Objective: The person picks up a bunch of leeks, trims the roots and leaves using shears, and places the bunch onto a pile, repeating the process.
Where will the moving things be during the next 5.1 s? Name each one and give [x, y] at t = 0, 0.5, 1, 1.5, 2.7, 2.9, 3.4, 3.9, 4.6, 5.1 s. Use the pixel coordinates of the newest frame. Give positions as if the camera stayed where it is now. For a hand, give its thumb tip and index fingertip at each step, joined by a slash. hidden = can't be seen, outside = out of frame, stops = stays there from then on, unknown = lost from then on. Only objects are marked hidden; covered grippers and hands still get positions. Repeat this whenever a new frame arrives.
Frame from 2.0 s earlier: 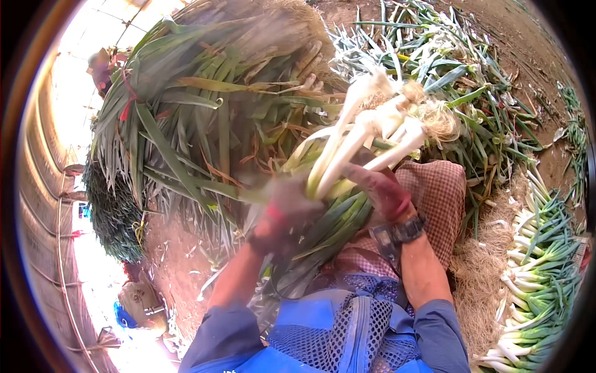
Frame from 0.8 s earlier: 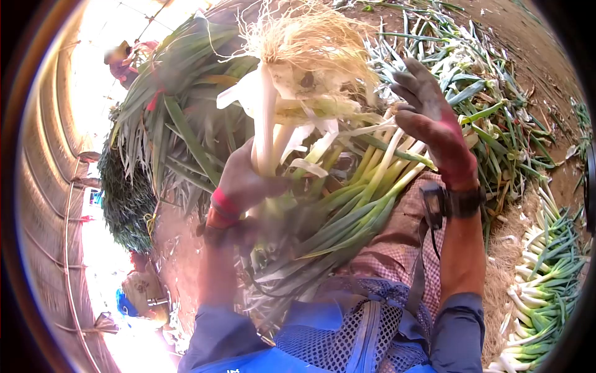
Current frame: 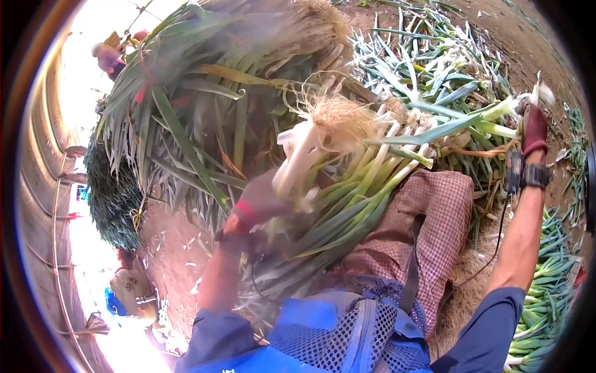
bunch of leeks: [289, 175] [313, 177] [317, 179] [311, 182] [332, 199] [337, 202] [347, 211] [350, 218] [324, 242] [411, 127]
left hand: [297, 207]/[292, 176] [314, 205]/[308, 177] [320, 209]/[314, 179] [312, 212]/[308, 184] [323, 217]/[315, 195] [328, 217]/[320, 194] [337, 228]/[331, 203] [340, 232]/[336, 204] [342, 236]/[336, 213] [360, 257]/[360, 237]
right hand: [516, 107]/[518, 101] [356, 138]/[372, 129] [341, 177]/[350, 171] [444, 133]/[447, 126] [522, 107]/[529, 101] [480, 101]/[483, 78] [451, 134]/[457, 131] [383, 186]/[390, 177] [358, 245]/[349, 213] [518, 159]/[506, 130]

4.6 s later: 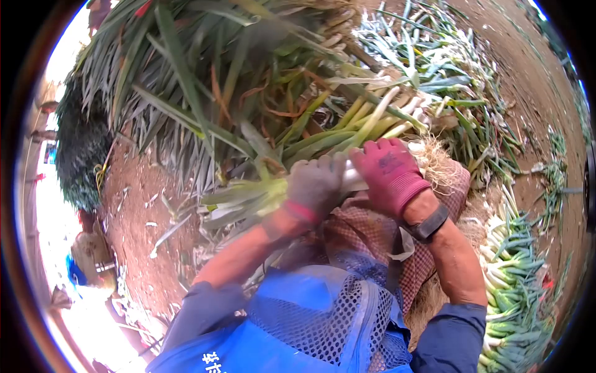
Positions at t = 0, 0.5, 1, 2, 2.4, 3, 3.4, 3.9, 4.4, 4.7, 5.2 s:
bunch of leeks: [321, 183] [430, 77] [485, 131] [506, 160] [559, 240] [447, 372] hidden hidden hidden hidden hidden
thick bunch of leeks: [354, 129] [354, 129] [354, 129] [354, 129] [354, 129] [354, 129] [354, 129] [354, 129] [354, 129] [370, 134] [367, 132]
left hand: [339, 180]/[338, 153] [366, 198]/[371, 174] [386, 184]/[385, 161] [317, 155]/[312, 159] [320, 113]/[324, 116] [330, 109]/[333, 111] [326, 102]/[314, 88] [372, 136]/[356, 115] [373, 141]/[362, 120] [370, 141]/[359, 119] [354, 104]/[346, 100]
right hand: [360, 188]/[357, 150] [522, 124]/[513, 99] [542, 190]/[544, 171] [532, 208]/[534, 202] [546, 309]/[555, 302] [426, 370]/[438, 368] [495, 330]/[496, 326] [420, 133]/[431, 127] [395, 110]/[398, 113] [451, 82]/[450, 85] [423, 114]/[421, 132]

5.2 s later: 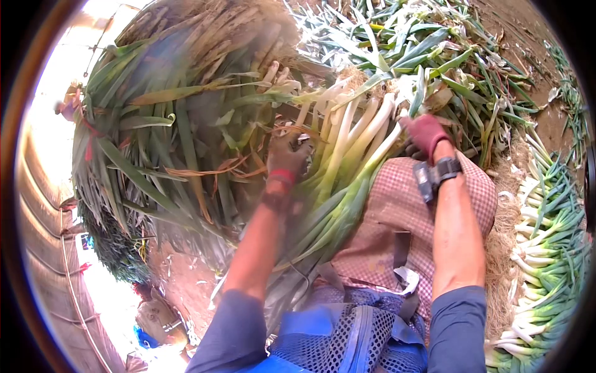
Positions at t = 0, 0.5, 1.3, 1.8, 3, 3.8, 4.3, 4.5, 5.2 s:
thick bunch of leeks: [343, 163] [342, 164] [348, 155] [332, 178] [346, 207] [352, 215] [352, 218] [350, 217] [365, 227]
left hand: [315, 142]/[310, 136] [304, 149]/[303, 133] [344, 147]/[337, 122] [312, 182]/[323, 134] [379, 230]/[348, 157] [381, 235]/[375, 172] [380, 234]/[378, 175] [378, 235]/[376, 175] [365, 253]/[346, 172]
right hand: [398, 116]/[406, 134] [388, 129]/[401, 139] [365, 131]/[373, 135] [367, 146]/[352, 137] [352, 101]/[359, 94] [396, 106]/[412, 81] [546, 49]/[551, 48] [503, 120]/[500, 93] [438, 199]/[428, 182]

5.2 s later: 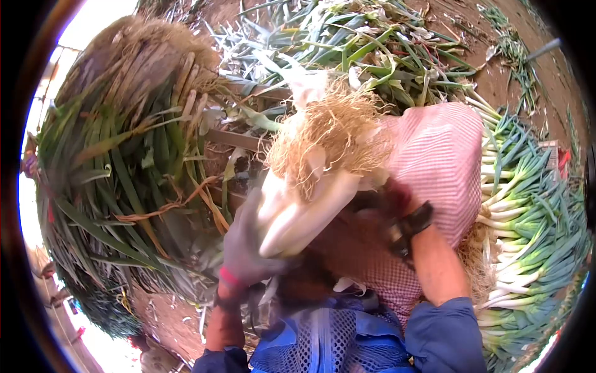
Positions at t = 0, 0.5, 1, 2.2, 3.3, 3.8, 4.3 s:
thick bunch of leeks: [284, 233] [288, 238] [280, 227] [285, 231] [267, 245] [238, 272] hidden
left hand: [293, 258]/[254, 186] [298, 262]/[259, 192] [294, 253]/[253, 188] [298, 250]/[258, 184] [303, 246]/[329, 224] [259, 270]/[314, 236] unknown
right hand: [360, 187]/[347, 172] [333, 132]/[327, 129] outside/[424, 6] [332, 180]/[319, 92] [305, 230]/[301, 186] [253, 261]/[261, 209] unknown

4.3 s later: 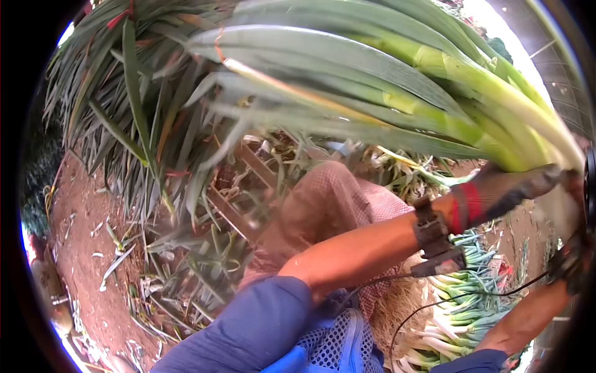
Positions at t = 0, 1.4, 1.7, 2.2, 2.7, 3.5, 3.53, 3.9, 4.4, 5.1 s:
thick bunch of leeks: [503, 117] [370, 208] [369, 207] [366, 204] [364, 195] [440, 220] [447, 225] [487, 342] outside outside
long bent green leek leaf: hidden [422, 212] [497, 180] hidden hidden hidden hidden hidden hidden hidden
left hand: [523, 159]/[528, 155] [366, 218]/[380, 220] [366, 216]/[380, 221] [367, 218]/[380, 220] [364, 213]/[381, 219] [418, 225]/[424, 224] [421, 234]/[428, 231] [464, 359]/[464, 362] [393, 364]/[395, 357] [386, 356]/[387, 353]
right hand: [555, 176]/[555, 155] [416, 231]/[425, 232] [484, 213]/[481, 213] [388, 204]/[411, 192] [367, 202]/[389, 189] [434, 230]/[436, 224] [444, 236]/[443, 229] [482, 357]/[501, 348] outside [427, 367]/outside

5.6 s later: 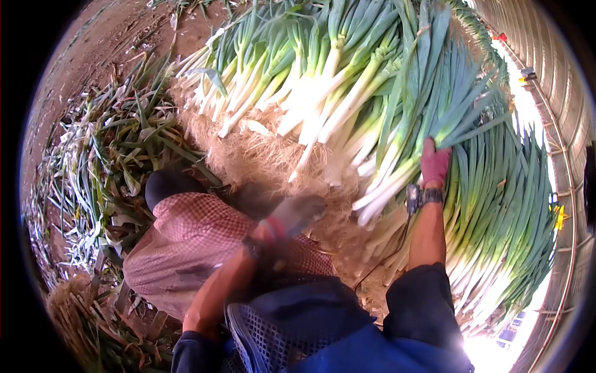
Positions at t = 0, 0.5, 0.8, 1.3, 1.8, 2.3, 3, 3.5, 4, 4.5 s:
thick bunch of leeks: [414, 154] [407, 150] [408, 143] [408, 143] [408, 143] [408, 143] hidden hidden hidden hidden
leek leaf with white sheath: hidden hidden [278, 159] [193, 202] [212, 174] [134, 231] hidden hidden hidden hidden
left hand: [316, 208]/[324, 200] [309, 210]/[317, 203] [304, 210]/[305, 181] [193, 190]/[196, 174] [211, 166]/[212, 146] [151, 235]/[150, 220] [159, 325]/[159, 320] [247, 327]/[246, 321] unknown
right hand: [429, 134]/[438, 136] [381, 137]/[398, 135] [284, 172]/[286, 176] [418, 109]/[443, 101] [409, 98]/[413, 101] [410, 97]/[416, 98] [219, 180]/[221, 169] [246, 221]/[248, 215] [247, 238]/[249, 232] [249, 252]/[251, 246]

